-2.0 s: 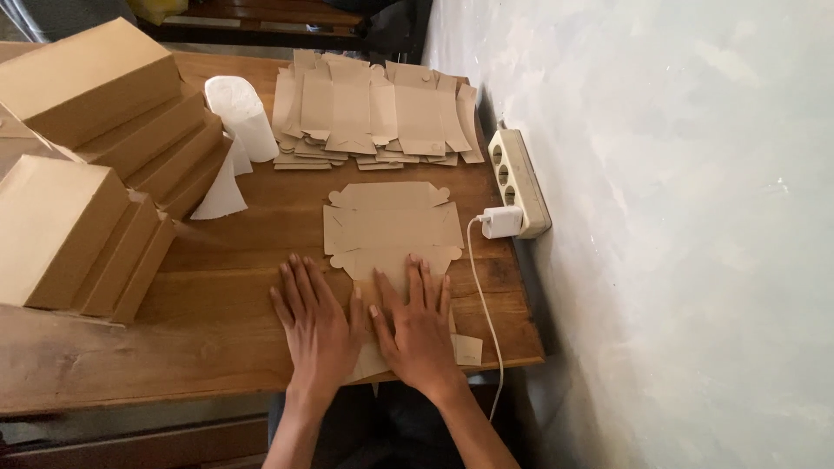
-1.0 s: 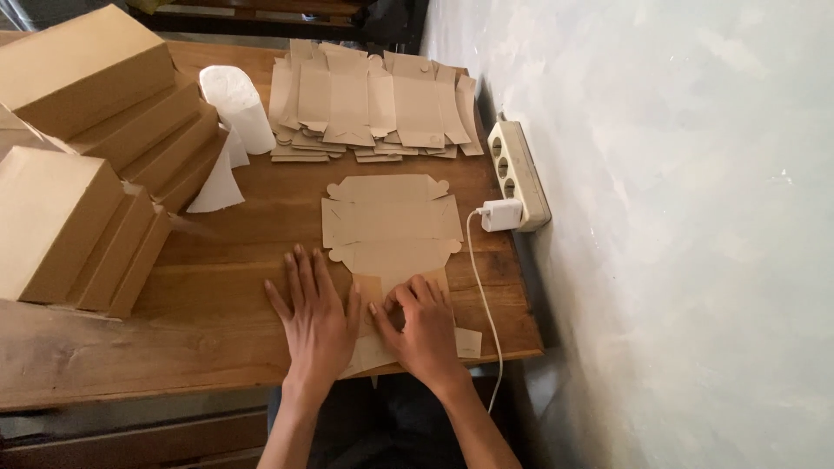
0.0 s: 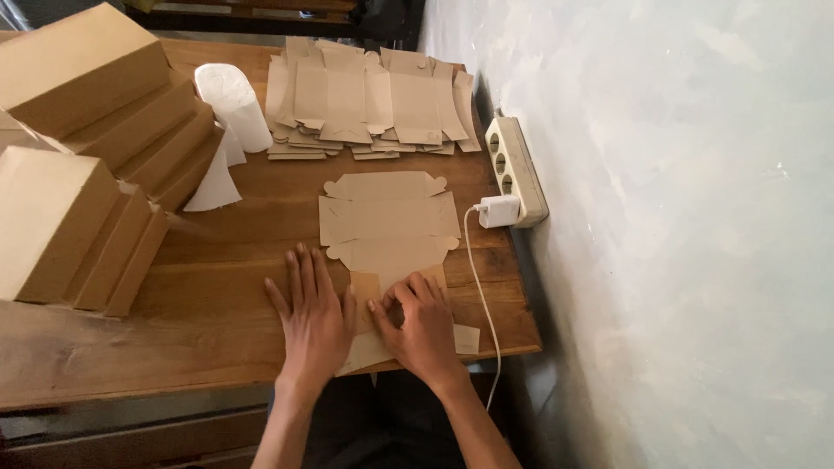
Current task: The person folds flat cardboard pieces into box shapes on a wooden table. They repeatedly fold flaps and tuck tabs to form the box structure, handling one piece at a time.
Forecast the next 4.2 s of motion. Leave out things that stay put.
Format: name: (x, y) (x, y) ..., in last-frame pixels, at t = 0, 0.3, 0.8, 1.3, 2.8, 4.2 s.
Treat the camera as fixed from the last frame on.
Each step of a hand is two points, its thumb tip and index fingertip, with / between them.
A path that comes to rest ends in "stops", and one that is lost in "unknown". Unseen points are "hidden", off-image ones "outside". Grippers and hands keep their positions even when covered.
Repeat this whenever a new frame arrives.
left hand: (351, 290)/(315, 253) (349, 272)/(311, 235) (354, 326)/(325, 281) (352, 282)/(322, 237) (358, 336)/(323, 283) (355, 324)/(315, 276)

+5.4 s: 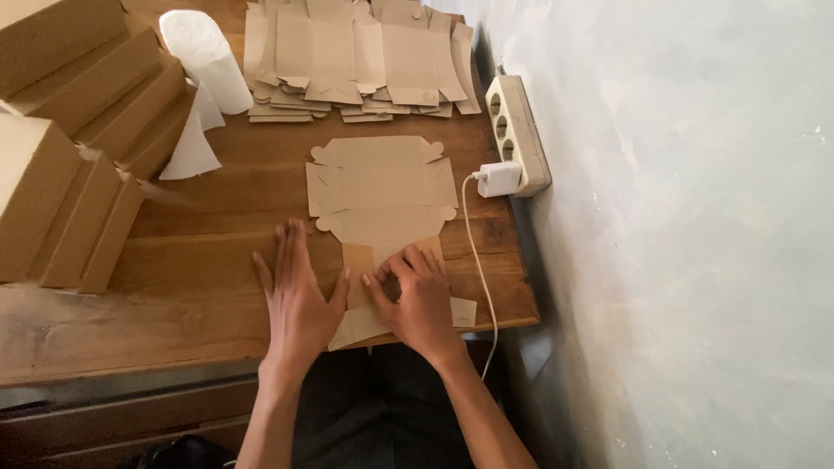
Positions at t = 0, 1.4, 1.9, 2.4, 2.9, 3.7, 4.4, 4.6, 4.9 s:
left hand: (347, 273)/(302, 223) (349, 250)/(303, 202) (354, 290)/(306, 237) (350, 250)/(305, 202) (347, 294)/(304, 241) (351, 270)/(314, 214) (347, 262)/(310, 211) (348, 249)/(310, 200) (349, 270)/(315, 220)

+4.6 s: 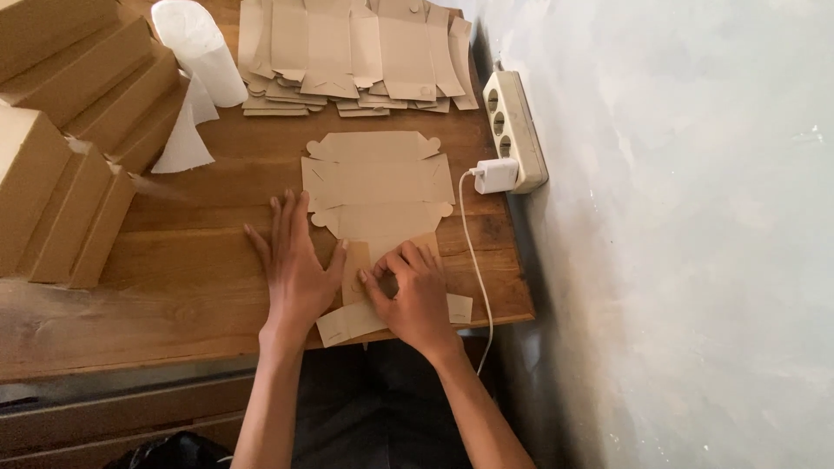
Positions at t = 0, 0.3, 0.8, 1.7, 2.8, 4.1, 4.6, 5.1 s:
flat brown cardboard box blank: (382, 232) (383, 231) (384, 233) (371, 268) (350, 275) stops
left hand: (345, 245)/(306, 195) (345, 266)/(311, 215) (347, 282)/(312, 232) (308, 313)/(320, 289) (309, 275)/(287, 224) (393, 281)/(376, 238) stops
right hand: (362, 271)/(377, 282) (362, 272)/(377, 283) (372, 273)/(387, 282) (449, 269)/(435, 269) (409, 227)/(408, 220) (392, 226)/(406, 223) (393, 195)/(409, 196) (394, 243)/(405, 237)

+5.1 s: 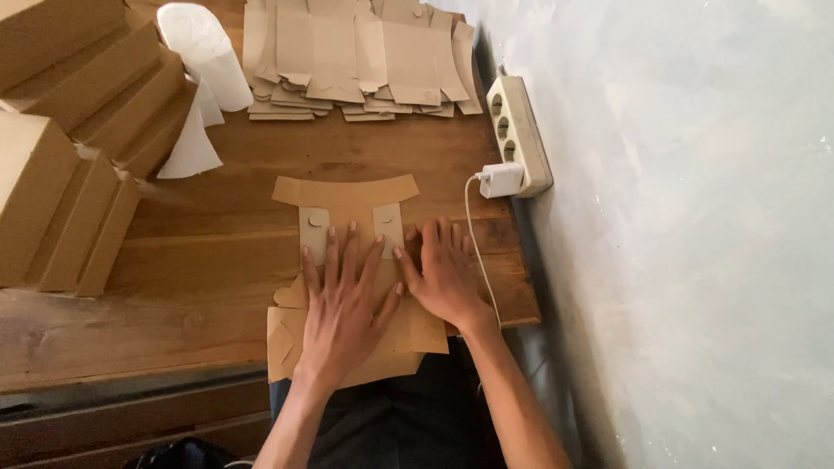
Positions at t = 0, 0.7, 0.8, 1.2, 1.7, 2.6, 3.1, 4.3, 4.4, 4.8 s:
right hand: (401, 248)/(412, 242) (397, 200)/(407, 202) (398, 207)/(408, 209) (404, 251)/(411, 249) (400, 215)/(410, 212) (401, 249)/(421, 245) (394, 204)/(413, 202) (397, 219)/(412, 213) (398, 232)/(415, 227) (400, 244)/(413, 234)

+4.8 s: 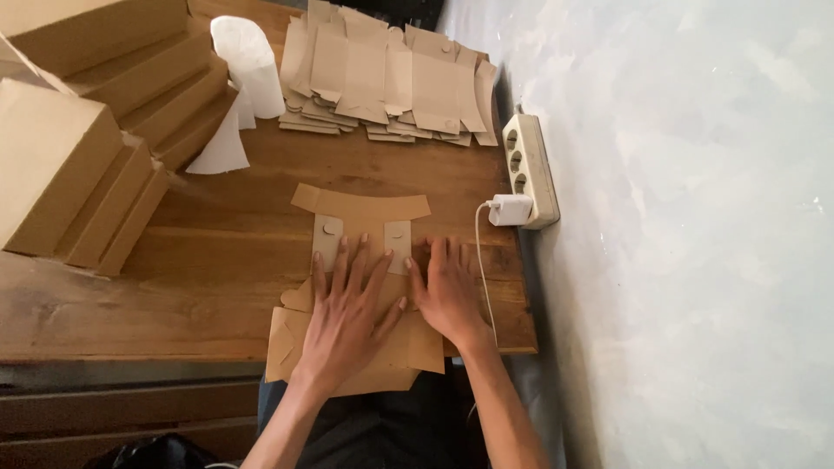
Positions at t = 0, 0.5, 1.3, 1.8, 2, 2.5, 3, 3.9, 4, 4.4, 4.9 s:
flat brown cardboard box blank: (360, 290) (360, 291) (376, 301) stops
left hand: (405, 300)/(390, 256) (407, 301)/(391, 257) (374, 312)/(353, 240) (330, 282)/(329, 256) (333, 267)/(325, 244) (333, 277)/(329, 257) (332, 259)/(324, 226) (330, 248)/(326, 216) (329, 245)/(326, 214) (332, 278)/(327, 254) (334, 246)/(328, 218)
right hand: (410, 259)/(423, 251) (411, 231)/(423, 221) (361, 266)/(394, 263) (359, 279)/(393, 260) stops

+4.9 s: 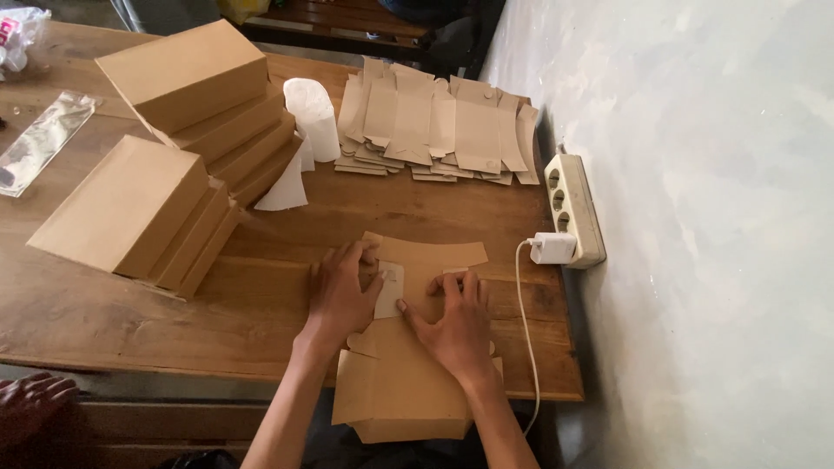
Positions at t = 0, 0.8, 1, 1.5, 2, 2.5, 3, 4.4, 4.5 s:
left hand: (379, 278)/(375, 251) (381, 289)/(378, 263) (384, 297)/(405, 264) (444, 338)/(451, 304) stops
right hand: (401, 306)/(431, 296) (436, 300)/(437, 297) (466, 295)/(463, 289) (463, 307)/(461, 283) (465, 275)/(475, 257) (465, 312)/(468, 285) (465, 280)/(473, 261) (465, 314)/(475, 283) (466, 306)/(475, 280)

